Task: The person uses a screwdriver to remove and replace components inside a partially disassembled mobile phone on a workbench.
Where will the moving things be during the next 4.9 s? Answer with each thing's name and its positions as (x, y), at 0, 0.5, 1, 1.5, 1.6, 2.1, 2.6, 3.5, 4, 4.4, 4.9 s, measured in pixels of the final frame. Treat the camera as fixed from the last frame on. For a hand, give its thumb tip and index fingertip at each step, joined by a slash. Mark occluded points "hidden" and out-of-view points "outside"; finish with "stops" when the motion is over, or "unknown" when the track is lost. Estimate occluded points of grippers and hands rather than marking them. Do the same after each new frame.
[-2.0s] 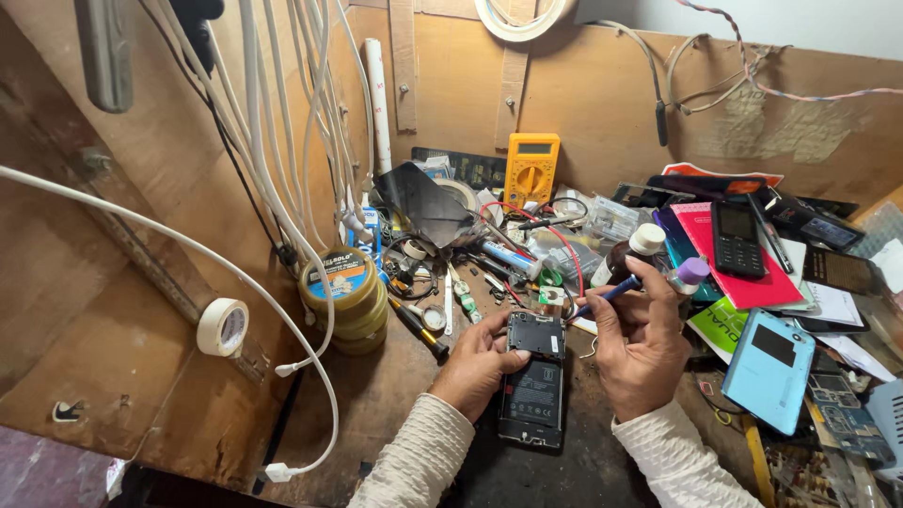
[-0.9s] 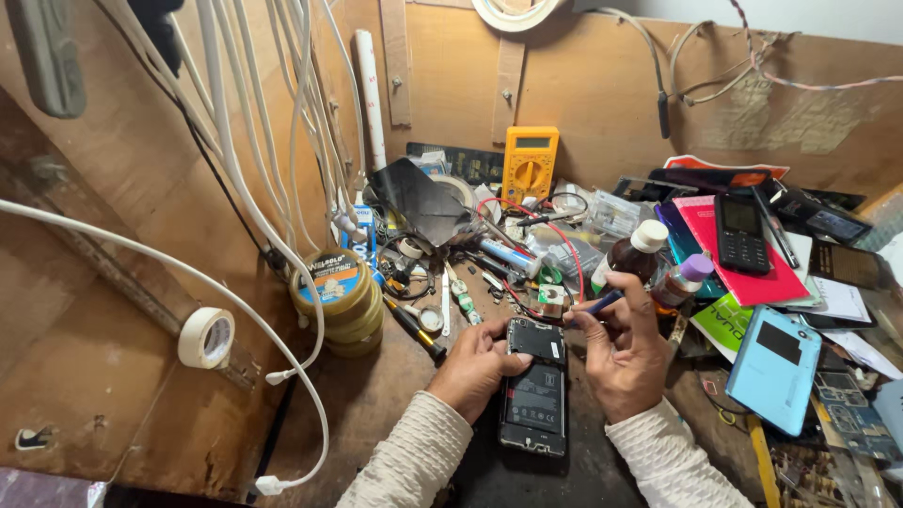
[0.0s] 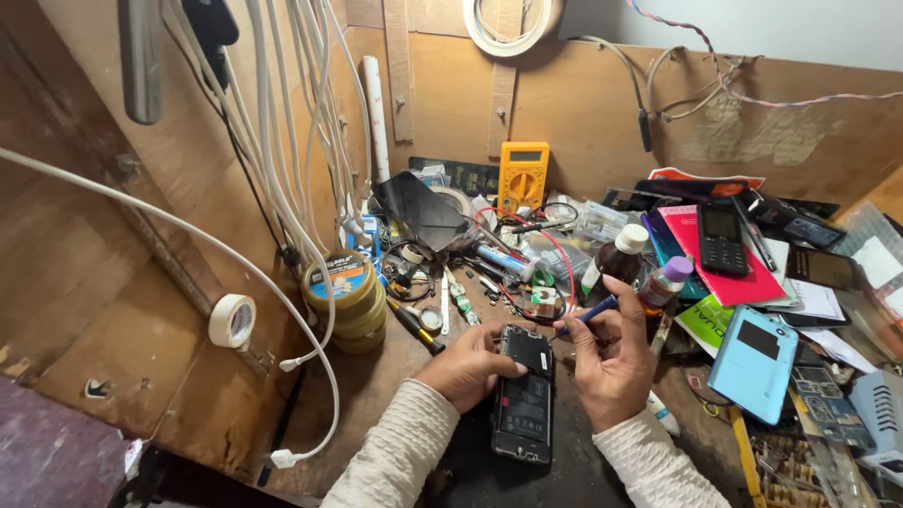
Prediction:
blue screwdriver: (586, 316) (578, 317) (576, 315) (576, 312) (577, 316) (577, 314) (574, 316) (561, 317) (551, 332) (559, 326) (569, 316)
left hand: (518, 372)/(536, 329) (529, 351)/(538, 335) (528, 349)/(537, 335) (529, 347)/(537, 332) (528, 348)/(537, 332) (529, 347)/(538, 333) (528, 350)/(536, 333) (532, 354)/(543, 335) stops
right hand: (570, 322)/(608, 276) (554, 324)/(595, 279) (558, 320)/(593, 278) (556, 322)/(590, 278) (556, 325)/(593, 281) (558, 320)/(590, 280) (559, 321)/(587, 282) (568, 331)/(568, 322) (569, 339)/(566, 331) (572, 343)/(571, 333) (555, 309)/(576, 283)

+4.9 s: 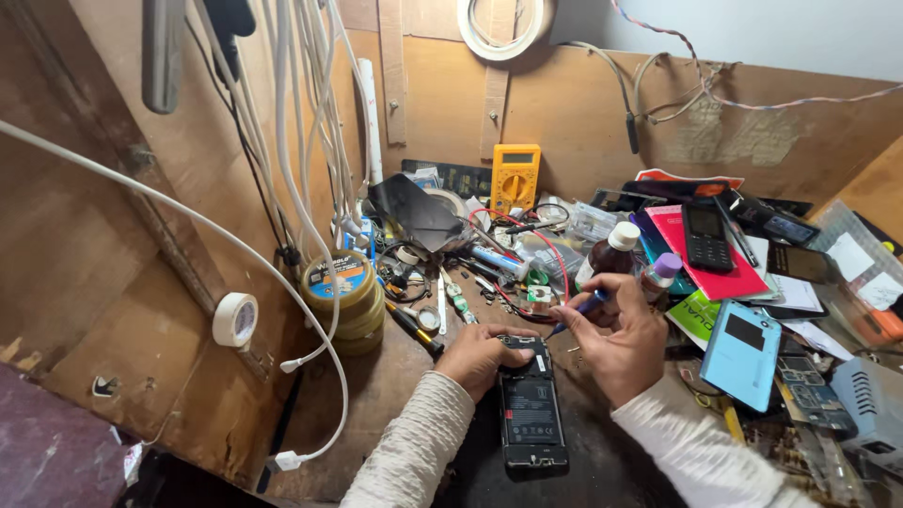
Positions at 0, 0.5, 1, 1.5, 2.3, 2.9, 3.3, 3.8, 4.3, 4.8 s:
right hand: (561, 305)/(582, 279) (565, 316)/(590, 274) (563, 319)/(594, 277) (574, 316)/(604, 276) (581, 309)/(595, 277) (578, 317)/(596, 277) (572, 316)/(594, 277) (581, 310)/(596, 270) (581, 316)/(598, 275) (565, 314)/(589, 272)

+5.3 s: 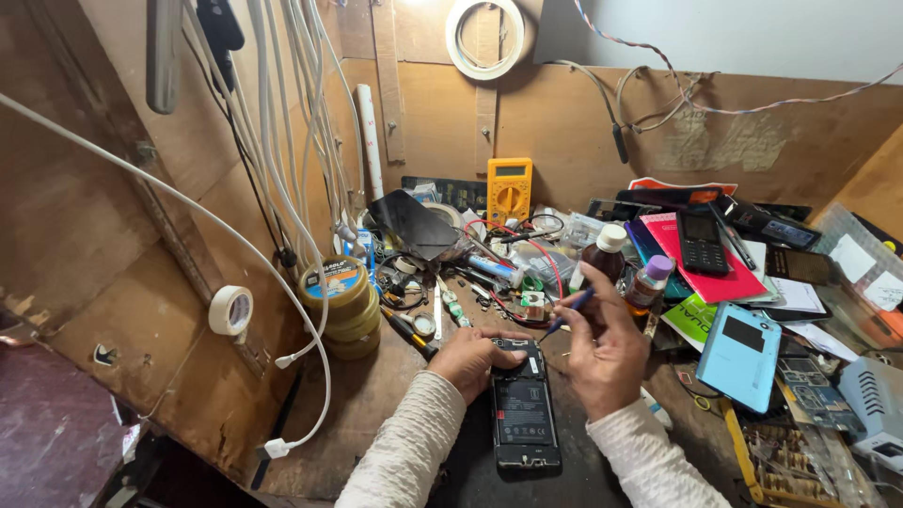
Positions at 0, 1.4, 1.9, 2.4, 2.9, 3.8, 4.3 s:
black opened smartphone: (523, 404) (479, 345) (473, 334) (462, 347) (555, 309) (523, 382) (523, 386)
blue screwdriver: (569, 310) (647, 350) (646, 352) (645, 352) (646, 357) (622, 354) (595, 365)
left hand: (522, 356)/(531, 338) (557, 333)/(569, 317) (555, 330)/(566, 325) (546, 325)/(563, 309) (548, 314)/(562, 291) (509, 378)/(520, 326) (510, 372)/(509, 313)
right hand: (565, 308)/(585, 263) (644, 340)/(673, 312) (644, 341)/(672, 312) (644, 340)/(671, 310) (648, 346)/(675, 316) (617, 344)/(627, 334) (596, 367)/(596, 355)

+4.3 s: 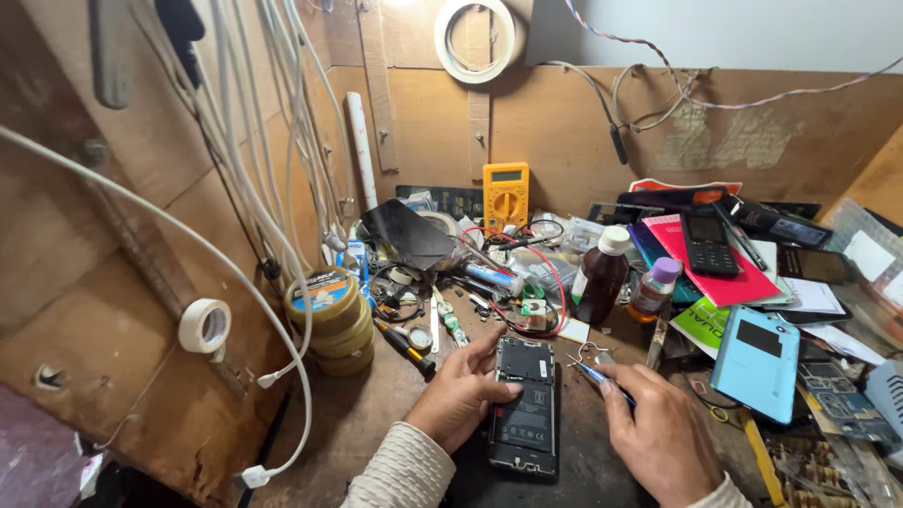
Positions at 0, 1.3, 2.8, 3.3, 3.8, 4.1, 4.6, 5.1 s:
blue screwdriver: (601, 381) (601, 413) (599, 400) (618, 399) (624, 390) (621, 390) (612, 385) (612, 386)
left hand: (511, 391)/(508, 327) (512, 390)/(512, 327) (520, 380)/(524, 334) stops
right hand: (602, 383)/(601, 370) (596, 409)/(594, 394) (601, 401)/(592, 381) (616, 401)/(613, 392) (635, 394)/(629, 378) (630, 393)/(624, 379) (613, 381)/(604, 369) (607, 387)/(603, 383)

